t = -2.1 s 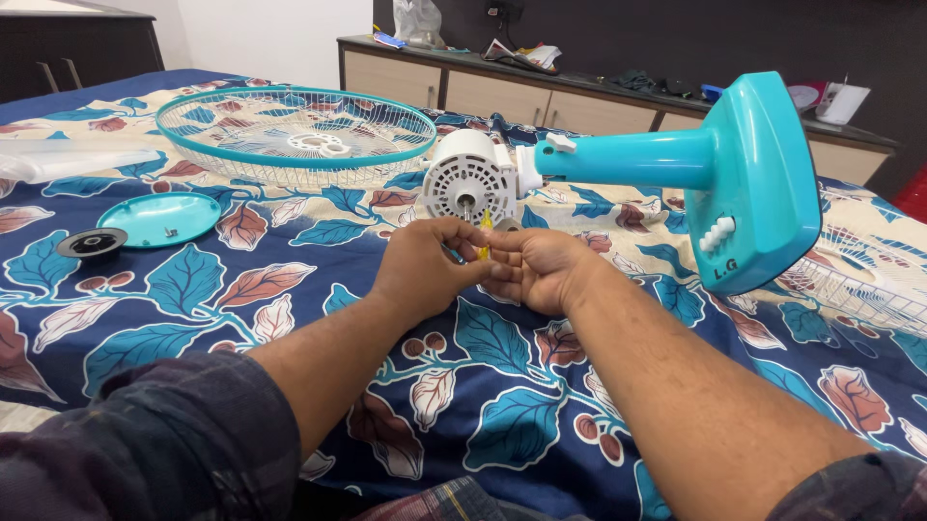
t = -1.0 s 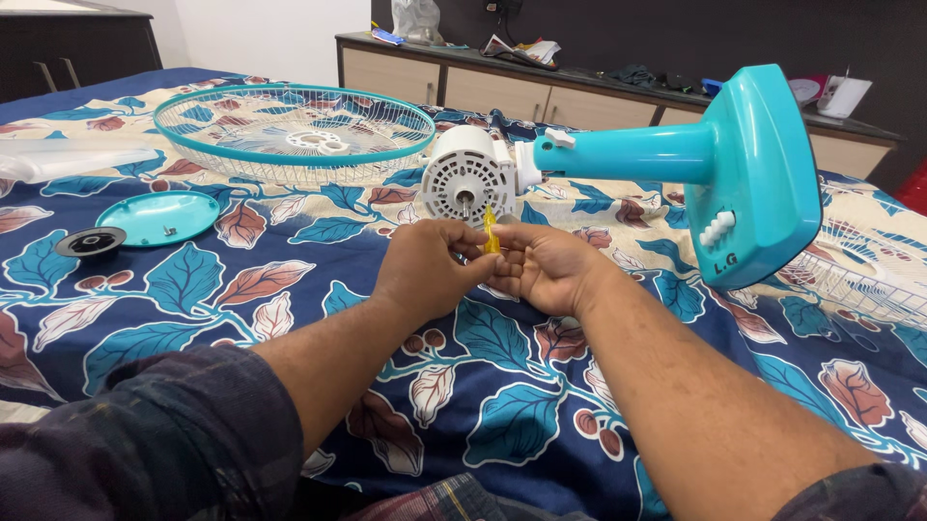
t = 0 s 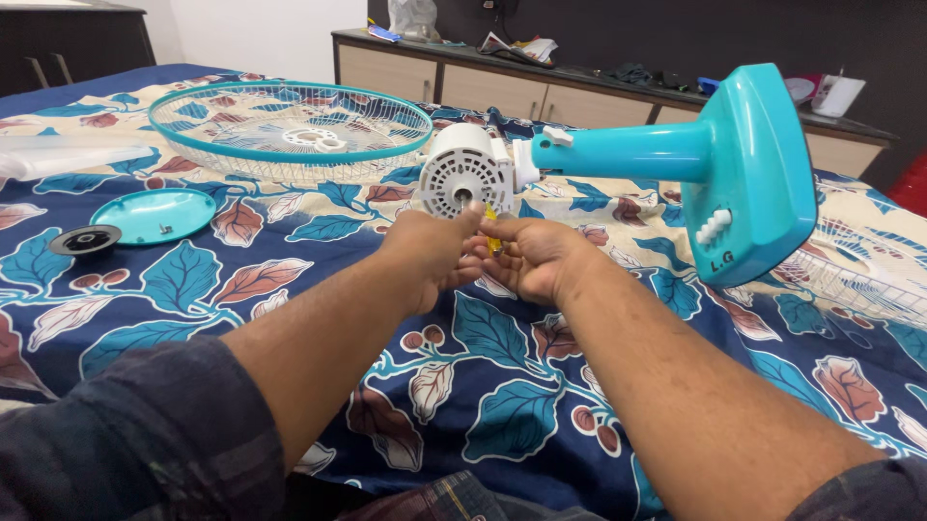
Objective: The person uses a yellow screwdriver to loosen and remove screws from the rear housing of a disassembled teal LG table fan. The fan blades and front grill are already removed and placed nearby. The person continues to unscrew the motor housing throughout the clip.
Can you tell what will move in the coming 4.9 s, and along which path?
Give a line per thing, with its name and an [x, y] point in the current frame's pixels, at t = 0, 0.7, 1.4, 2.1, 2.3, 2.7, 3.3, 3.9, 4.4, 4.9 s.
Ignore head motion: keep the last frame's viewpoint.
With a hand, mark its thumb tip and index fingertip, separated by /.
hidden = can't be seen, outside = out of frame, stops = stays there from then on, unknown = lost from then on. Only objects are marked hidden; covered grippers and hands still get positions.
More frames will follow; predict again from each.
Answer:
left hand: [481, 205]/[476, 239] [490, 236]/[505, 245] [475, 242]/[498, 244] [490, 224]/[505, 242] [499, 231]/[505, 241] [484, 231]/[504, 250] [475, 227]/[445, 235] [458, 232]/[466, 206] [457, 239]/[468, 206] [454, 243]/[467, 207]
right hand: [484, 222]/[479, 231] [499, 226]/[471, 229] [488, 225]/[467, 233] [505, 224]/[486, 234] [487, 208]/[474, 227] [501, 218]/[491, 226] [489, 216]/[479, 222] [496, 206]/[481, 210] [499, 209]/[482, 220] [492, 220]/[484, 226]

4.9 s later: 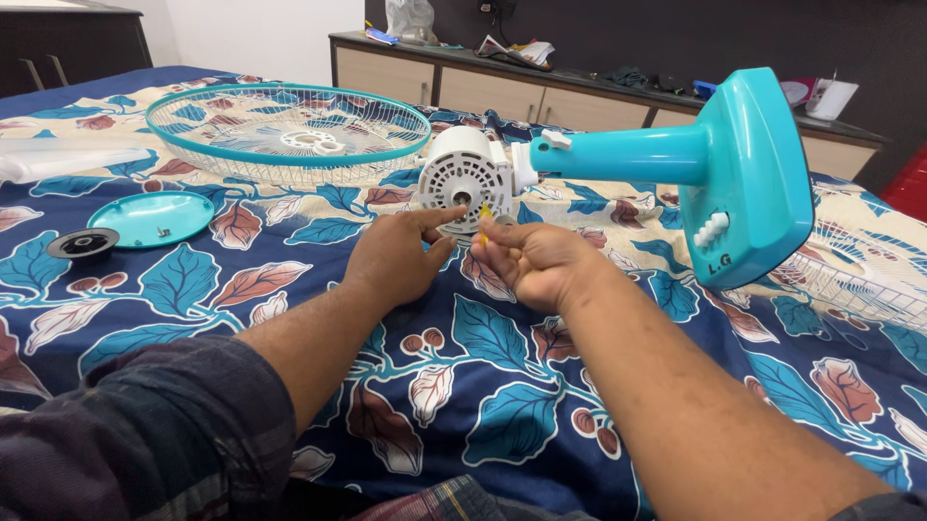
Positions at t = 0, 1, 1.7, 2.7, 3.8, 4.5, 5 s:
yellow screwdriver: [485, 219] [484, 230] [484, 229] [480, 227] [523, 214] [518, 193] [508, 188]
left hand: [452, 245]/[464, 209] [473, 258]/[457, 222] [475, 261]/[457, 217] [478, 257]/[454, 214] [466, 241]/[446, 224] [464, 245]/[448, 240] [472, 206]/[462, 233]
right hand: [490, 222]/[481, 227] [500, 239]/[481, 245] [487, 224]/[482, 233] [484, 222]/[474, 229] [529, 220]/[533, 217] [519, 202]/[518, 186] [515, 198]/[509, 182]

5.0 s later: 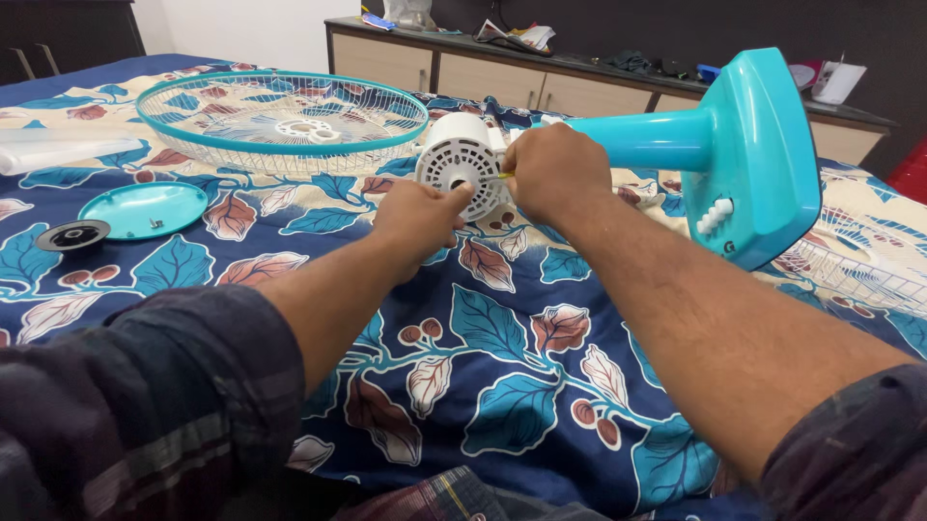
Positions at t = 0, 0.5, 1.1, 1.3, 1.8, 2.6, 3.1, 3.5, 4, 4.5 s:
yellow screwdriver: [505, 175] [515, 166] [517, 163] [520, 167] [494, 211] [483, 225] stops
left hand: [468, 194]/[459, 223] [466, 197]/[464, 206] [467, 195]/[467, 206] [467, 196]/[467, 207] [459, 190]/[460, 218] [486, 248]/[464, 219] [487, 250]/[464, 221] [490, 259]/[457, 212] [489, 253]/[427, 176] [490, 254]/[432, 179]
right hand: [512, 186]/[506, 169] [520, 175]/[517, 161] [524, 172]/[518, 158] [528, 173]/[519, 160] [505, 214]/[502, 225] [486, 206]/[472, 221] [486, 209]/[472, 224] [489, 201]/[464, 219] [496, 219]/[479, 220] [488, 196]/[474, 210]

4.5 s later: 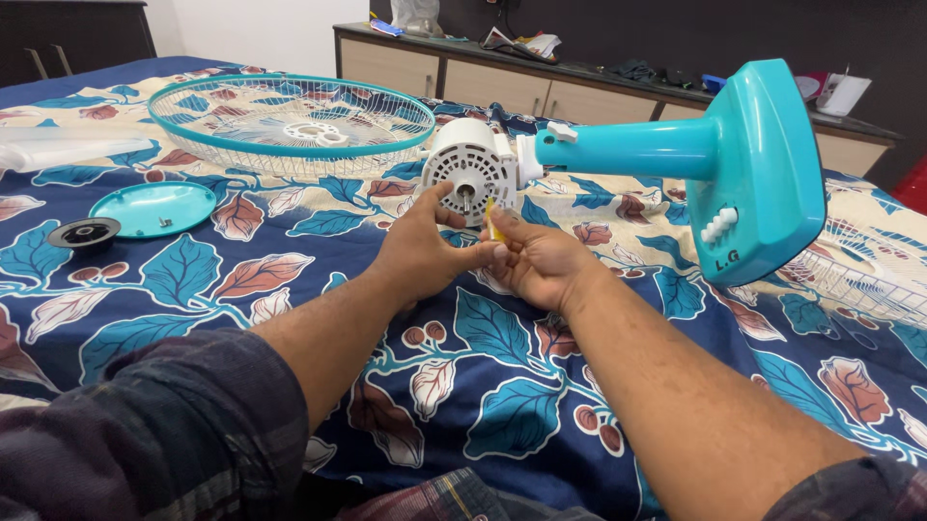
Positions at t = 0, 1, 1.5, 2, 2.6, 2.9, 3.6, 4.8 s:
yellow screwdriver: [492, 224] [492, 222] [489, 219] [491, 225] [474, 235] [475, 234] [473, 235] [467, 232]
left hand: [497, 258]/[443, 185] [496, 253]/[449, 186] [496, 253]/[454, 184] [496, 264]/[447, 186] [495, 268]/[446, 186] [493, 268]/[446, 186] [492, 268]/[445, 187] [471, 251]/[462, 276]
right hand: [497, 202]/[483, 215] [500, 204]/[488, 220] [511, 210]/[485, 222] [489, 209]/[483, 224] [471, 228]/[464, 233] [471, 229]/[464, 235] [472, 230]/[465, 237] [460, 235]/[459, 243]

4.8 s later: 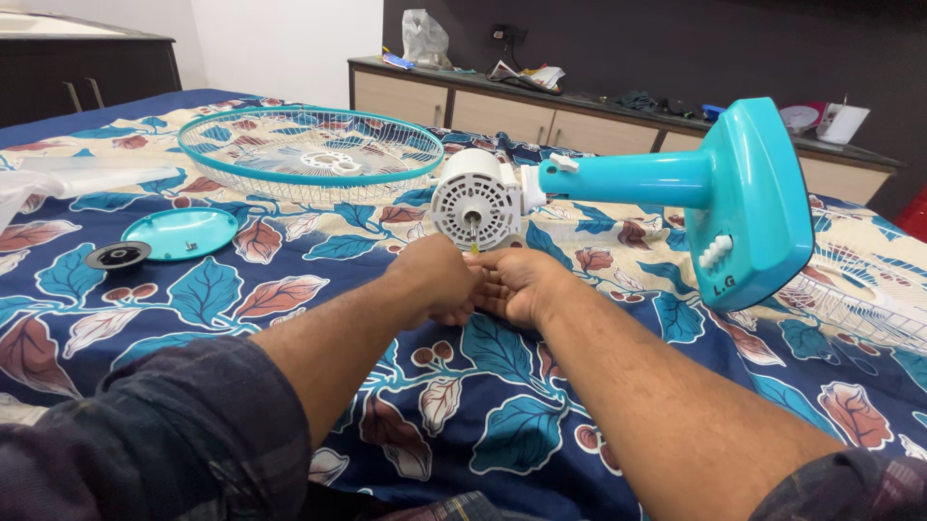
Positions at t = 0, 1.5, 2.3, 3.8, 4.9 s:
yellow screwdriver: [475, 253] [468, 262] [473, 259] [559, 262] [585, 268]
left hand: [479, 272]/[470, 295] [466, 261]/[473, 268] [478, 246]/[489, 268] [475, 235]/[469, 232] [487, 231]/[457, 234]
right hand: [468, 256]/[467, 264] [472, 249]/[458, 256] [474, 240]/[465, 255] [558, 232]/[563, 242] [567, 246]/[572, 245]

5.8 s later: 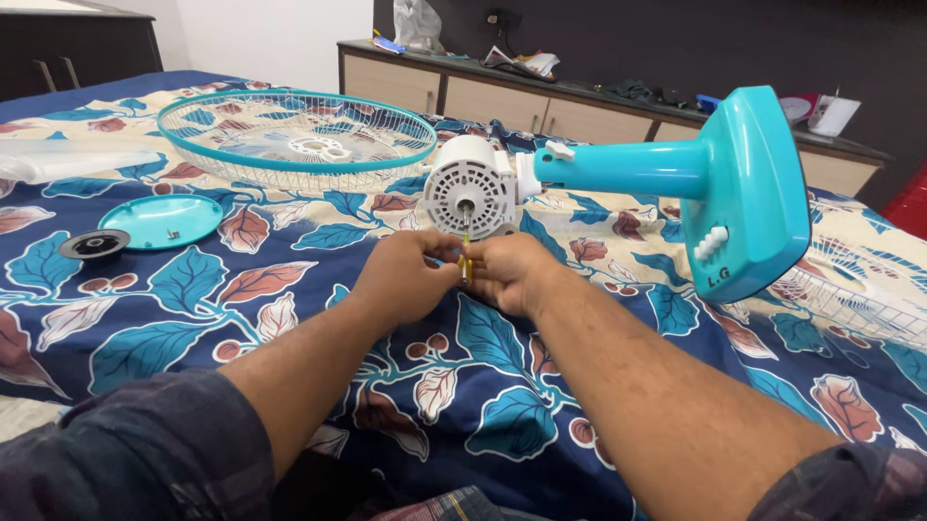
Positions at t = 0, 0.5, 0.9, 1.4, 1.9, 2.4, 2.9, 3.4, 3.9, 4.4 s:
left hand: [458, 269]/[459, 245] [453, 288]/[462, 257] [457, 291]/[464, 257] [462, 294]/[462, 258] [465, 290]/[467, 259] [471, 280]/[461, 248] [470, 271]/[459, 248] stops

